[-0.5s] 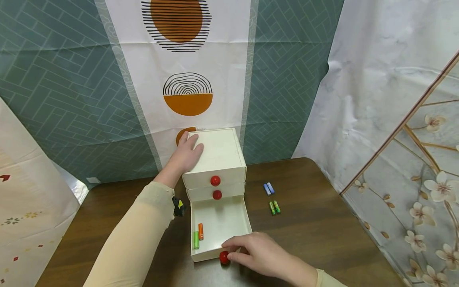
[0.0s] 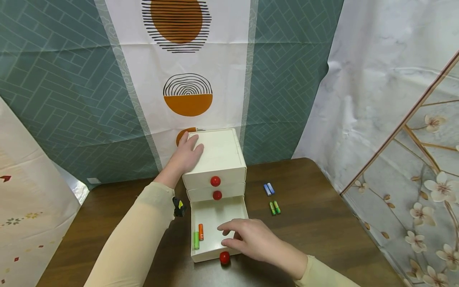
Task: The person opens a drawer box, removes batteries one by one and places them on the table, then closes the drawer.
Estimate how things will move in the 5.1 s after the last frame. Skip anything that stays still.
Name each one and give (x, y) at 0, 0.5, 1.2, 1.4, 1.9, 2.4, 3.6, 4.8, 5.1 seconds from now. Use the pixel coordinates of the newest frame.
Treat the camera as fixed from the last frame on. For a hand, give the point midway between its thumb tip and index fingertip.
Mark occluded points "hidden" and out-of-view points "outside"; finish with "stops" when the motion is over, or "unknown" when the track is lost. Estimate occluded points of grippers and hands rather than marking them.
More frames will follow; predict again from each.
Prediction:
right hand: (217, 238) (212, 231) (206, 229) (205, 229) (203, 231) (203, 233) stops

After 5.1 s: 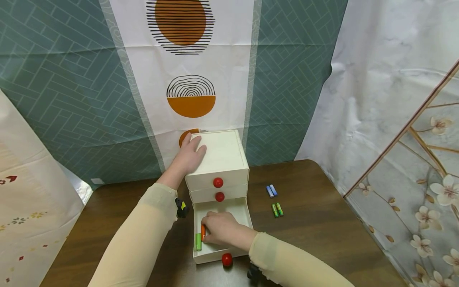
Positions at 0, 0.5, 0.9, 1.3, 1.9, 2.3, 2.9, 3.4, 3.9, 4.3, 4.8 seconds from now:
orange battery: (204, 233) (205, 233) (206, 232) (210, 230) (218, 227) (226, 224) (237, 219) (250, 216) (263, 215) (271, 217) (276, 222)
right hand: (203, 237) (206, 237) (209, 238) (211, 236) (219, 231) (225, 227) (237, 223) (250, 219) (263, 220) (270, 220) (274, 225)

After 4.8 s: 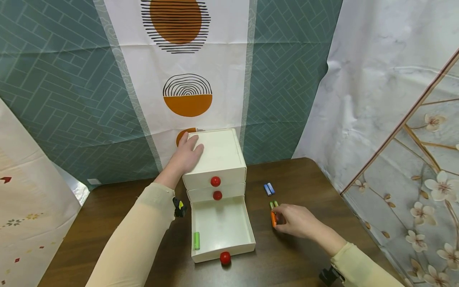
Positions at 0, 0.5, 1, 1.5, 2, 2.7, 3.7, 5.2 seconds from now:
right hand: (272, 223) (275, 230) (275, 231) (275, 230) (274, 229) (264, 218) (238, 224) (209, 233)

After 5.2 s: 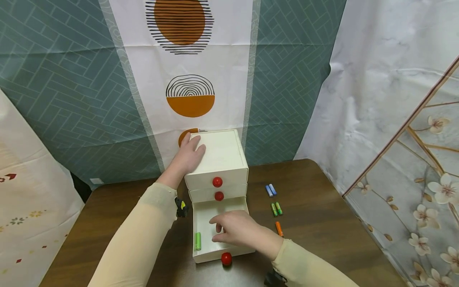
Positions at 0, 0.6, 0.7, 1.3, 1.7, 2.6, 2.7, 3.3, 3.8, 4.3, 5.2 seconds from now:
light green battery: (198, 241) (198, 241) (198, 241) (198, 241) (198, 241) (198, 240) (198, 240) (198, 240) (198, 240) (199, 239) (208, 233)
right hand: (210, 233) (205, 238) (205, 239) (204, 242) (202, 245) (196, 245) (196, 245) (196, 245) (198, 244) (201, 245) (210, 240)

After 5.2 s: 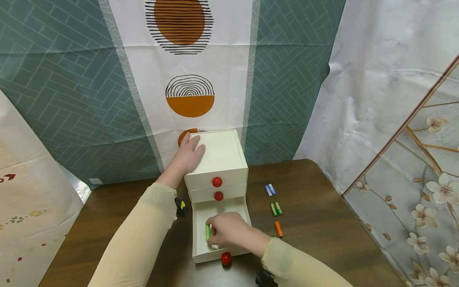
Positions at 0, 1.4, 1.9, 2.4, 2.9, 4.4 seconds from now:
light green battery: (208, 233) (231, 223) (241, 221) (248, 219) (258, 217) (284, 221)
right hand: (210, 240) (230, 227) (240, 225) (247, 223) (258, 220) (281, 223)

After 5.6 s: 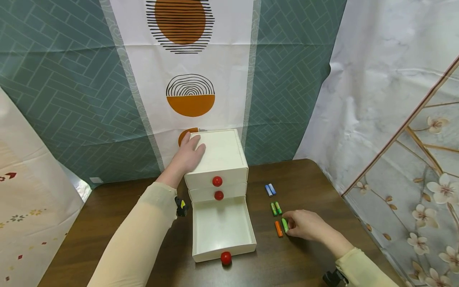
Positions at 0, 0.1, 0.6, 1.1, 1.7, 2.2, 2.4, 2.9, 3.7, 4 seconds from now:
right hand: (282, 228) (283, 228) (283, 229) (281, 225) (270, 222) (263, 226) (260, 229) (252, 240) (237, 259) (231, 264)

